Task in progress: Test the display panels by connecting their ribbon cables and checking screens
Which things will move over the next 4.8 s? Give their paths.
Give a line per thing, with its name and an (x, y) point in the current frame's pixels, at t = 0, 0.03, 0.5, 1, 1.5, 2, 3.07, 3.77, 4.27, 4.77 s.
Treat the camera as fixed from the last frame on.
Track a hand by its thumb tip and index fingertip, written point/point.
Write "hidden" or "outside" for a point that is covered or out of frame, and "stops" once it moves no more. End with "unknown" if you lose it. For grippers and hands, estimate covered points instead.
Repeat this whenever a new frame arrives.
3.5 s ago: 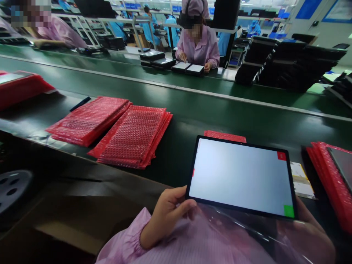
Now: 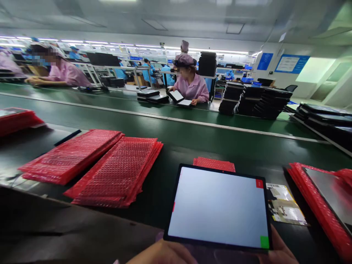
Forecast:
black-framed display panel: hidden hidden (216, 201) (208, 203) (206, 202) (208, 203) (206, 199) (218, 203) (223, 190) (220, 193)
orange ribbon cable: hidden hidden hidden (254, 190) (254, 190) (254, 190) (254, 190) (254, 190) (254, 190) (229, 183)
clear protective film: hidden hidden hidden (207, 212) (203, 203) (208, 203) (206, 199) (218, 203) hidden hidden

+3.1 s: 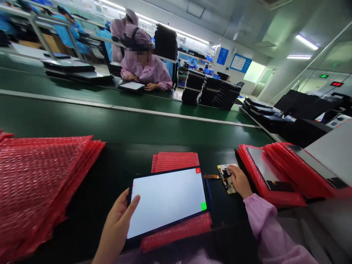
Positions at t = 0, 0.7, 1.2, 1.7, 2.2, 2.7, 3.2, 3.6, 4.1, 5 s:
black-framed display panel: (167, 201) (181, 201) (186, 185) (184, 188) stops
orange ribbon cable: (211, 176) (211, 176) (211, 176) (192, 177) (189, 177) (187, 178) (185, 179) (185, 179) (186, 178) (239, 161)
blue pry tool: (209, 190) (209, 190) (209, 190) (209, 190) (207, 186) (215, 216) (197, 209) (195, 209) (209, 206) (209, 215)
clear protective film: (167, 201) (180, 202) hidden hidden hidden hidden hidden hidden hidden hidden
left hand: (143, 194)/(138, 186) (142, 196)/(138, 183) (155, 221)/(153, 191) (177, 202)/(177, 184) (176, 201)/(176, 184) (170, 196)/(171, 182) (165, 196)/(167, 183) (166, 197)/(167, 183) (167, 191)/(167, 182) (121, 212)/(125, 192)
right hand: (234, 172)/(227, 167) (216, 197)/(212, 185) (195, 218)/(181, 212) (176, 226)/(178, 213) (208, 186)/(211, 176) (209, 204)/(210, 202) (182, 199)/(189, 212) (182, 199)/(189, 213) (211, 194)/(202, 186) (242, 175)/(244, 165)

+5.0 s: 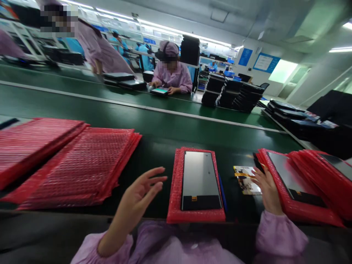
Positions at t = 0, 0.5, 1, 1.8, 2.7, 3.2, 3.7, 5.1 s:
black-framed display panel: hidden hidden (132, 166) (174, 203) (175, 201) (198, 212) (258, 177) (202, 184)
red bubble-wrap sleeve: (80, 164) (91, 168) (130, 160) (177, 196) (179, 198) (198, 209) (184, 180) (203, 187)
orange ribbon cable: (257, 163) hidden hidden (259, 186) (259, 185) (260, 186) hidden (217, 171)
left hand: (159, 182)/(160, 170) (51, 174)/(41, 180) (85, 160)/(82, 158) (141, 181)/(143, 182) (147, 187)/(146, 185) (151, 196)/(153, 196) (160, 167)/(166, 167) (182, 174)/(181, 180)

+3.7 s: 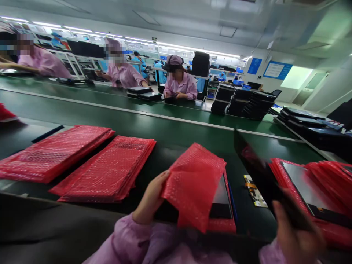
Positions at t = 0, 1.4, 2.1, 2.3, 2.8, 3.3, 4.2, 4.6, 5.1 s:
black-framed display panel: (269, 187) (210, 191) stops
red bubble-wrap sleeve: (194, 185) (212, 194) (209, 191) stops
orange ribbon cable: hidden (226, 177) (214, 187) (211, 184) (218, 183) (212, 186) (213, 190) stops
left hand: (172, 170)/(177, 171) (191, 179)/(190, 185) (197, 197)/(197, 193) (195, 201)/(193, 198) (208, 200)/(207, 198) (204, 213)/(208, 213) (199, 233)/(207, 232) stops
right hand: (275, 211)/(280, 194) (242, 190)/(240, 187) (210, 206)/(208, 211) (206, 210)/(205, 216) (206, 203)/(207, 206) (206, 207)/(207, 209) (206, 213)/(204, 214) stops

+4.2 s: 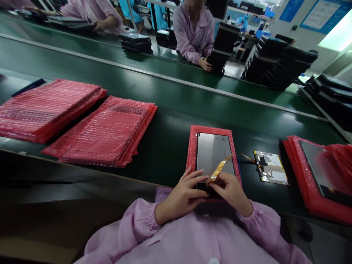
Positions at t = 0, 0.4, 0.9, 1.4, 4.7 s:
black-framed display panel: (215, 161) (215, 161) (215, 161) (215, 161) (203, 168)
orange ribbon cable: (222, 166) (221, 166) (221, 166) (220, 167) (258, 164)
left hand: (202, 199)/(210, 199) (203, 198)/(210, 197) (203, 198)/(210, 197) (202, 198)/(211, 191) (187, 201)/(198, 204)
right hand: (210, 183)/(208, 184) (211, 184)/(209, 185) (211, 183)/(208, 185) (210, 185)/(208, 186) (250, 217)/(235, 198)

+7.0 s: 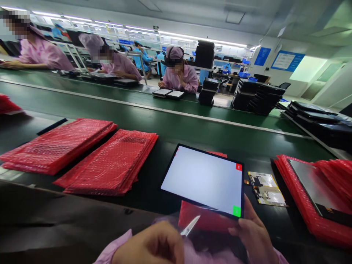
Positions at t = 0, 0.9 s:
black-framed display panel: (205, 180) (212, 194)
clear protective film: (195, 231) (208, 242)
left hand: outside (179, 211)/(176, 210)
right hand: (239, 221)/(241, 196) (256, 239)/(250, 202)

